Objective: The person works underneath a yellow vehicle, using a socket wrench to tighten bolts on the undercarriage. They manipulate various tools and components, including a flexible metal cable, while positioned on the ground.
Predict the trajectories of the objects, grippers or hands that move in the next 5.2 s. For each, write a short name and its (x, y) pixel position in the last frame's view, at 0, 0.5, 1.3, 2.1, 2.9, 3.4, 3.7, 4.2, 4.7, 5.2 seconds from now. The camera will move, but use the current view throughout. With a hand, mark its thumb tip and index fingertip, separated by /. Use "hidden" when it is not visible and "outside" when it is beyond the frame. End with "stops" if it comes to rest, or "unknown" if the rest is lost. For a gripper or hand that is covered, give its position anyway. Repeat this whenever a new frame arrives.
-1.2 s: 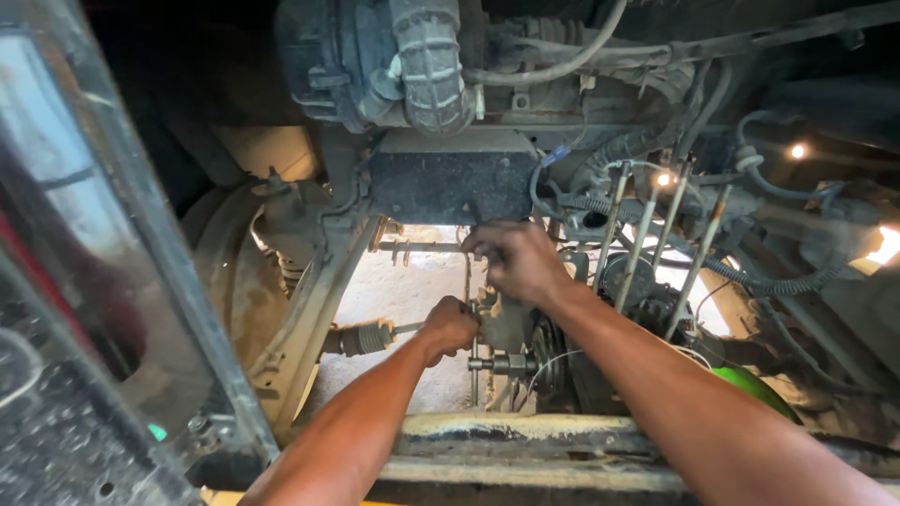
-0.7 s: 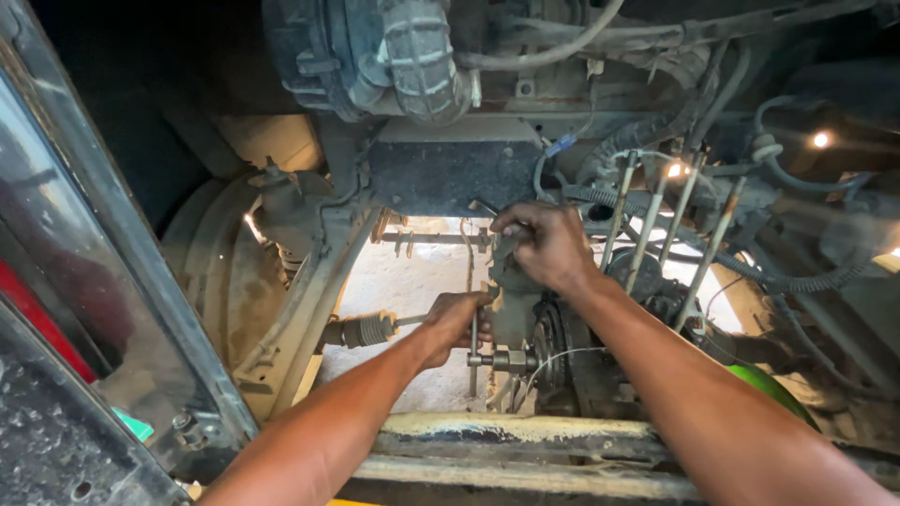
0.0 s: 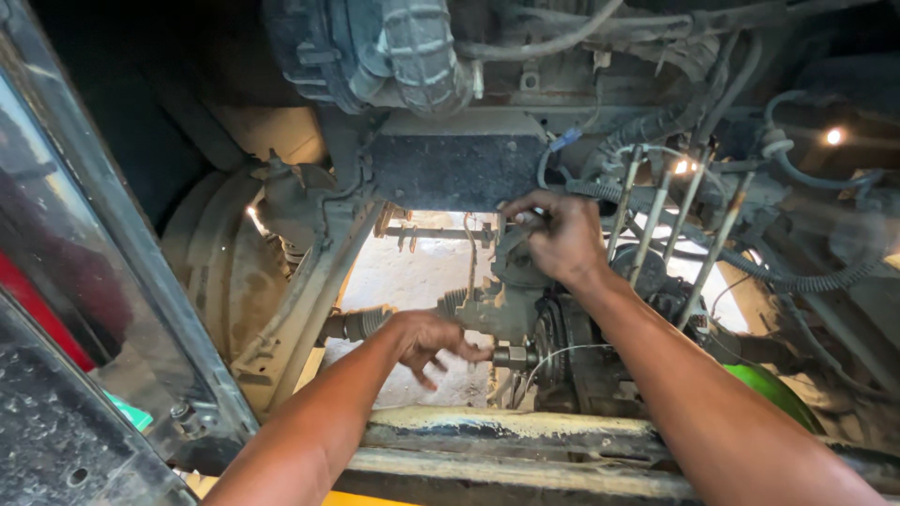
T-handle socket wrench: (502, 357) (498, 353) (499, 356) (496, 356) (496, 353) (509, 351) (527, 355) stops
dark metal wrench: (523, 215) (521, 211) (521, 198) (523, 200) (525, 199) (522, 195) (518, 194) stops
left hand: (488, 362)/(477, 350) (476, 407)/(457, 362) (486, 337)/(474, 341) (476, 313)/(491, 306) (472, 373)/(460, 354) (491, 385)/(492, 358) (511, 384)/(508, 364) (494, 386)/(493, 378) (499, 370)/(496, 364) (492, 380)/(492, 374)
right hand: (527, 219)/(506, 212) (518, 215)/(494, 205) (506, 200)/(489, 192) (514, 200)/(498, 189) (510, 201)/(491, 191) (512, 199)/(495, 187) (504, 195)/(487, 184) (504, 196)/(486, 185) (510, 197)/(490, 185) (501, 197)/(483, 190)

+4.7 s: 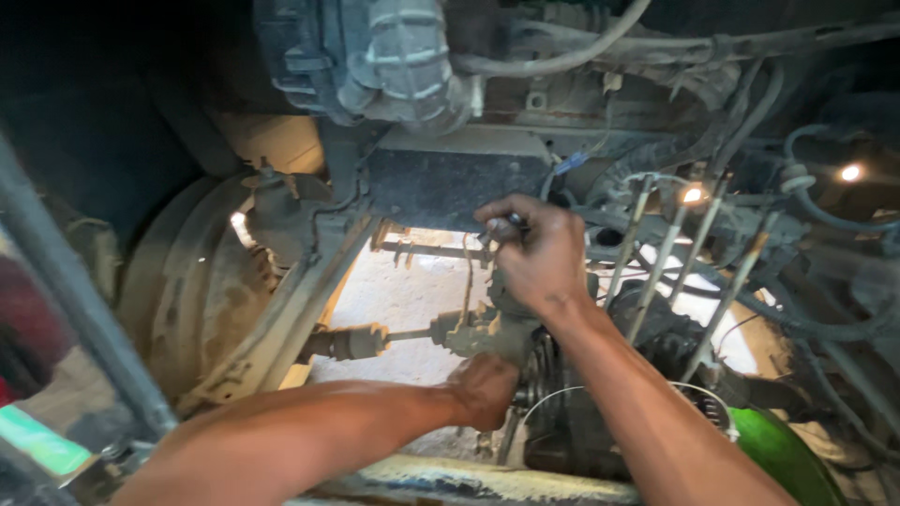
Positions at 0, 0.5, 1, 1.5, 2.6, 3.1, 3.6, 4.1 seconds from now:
T-handle socket wrench: (519, 395) (517, 390) (474, 391) (511, 392) stops
dark metal wrench: (513, 221) (510, 225) (507, 228) (506, 227) (504, 229) (501, 232) (495, 230) (492, 236)
left hand: (491, 407)/(489, 400) (484, 417)/(485, 410) (475, 420)/(479, 413) (488, 419)/(488, 385) (481, 397)/(490, 386) (498, 404)/(497, 386) (498, 410)/(500, 395) (491, 419)/(491, 401)
right hand: (506, 227)/(485, 213) (496, 226)/(477, 218) (495, 231)/(475, 218) (499, 233)/(475, 221) (503, 238)/(475, 220) (499, 239)/(471, 220) (489, 233)/(468, 224) (488, 242)/(462, 229)

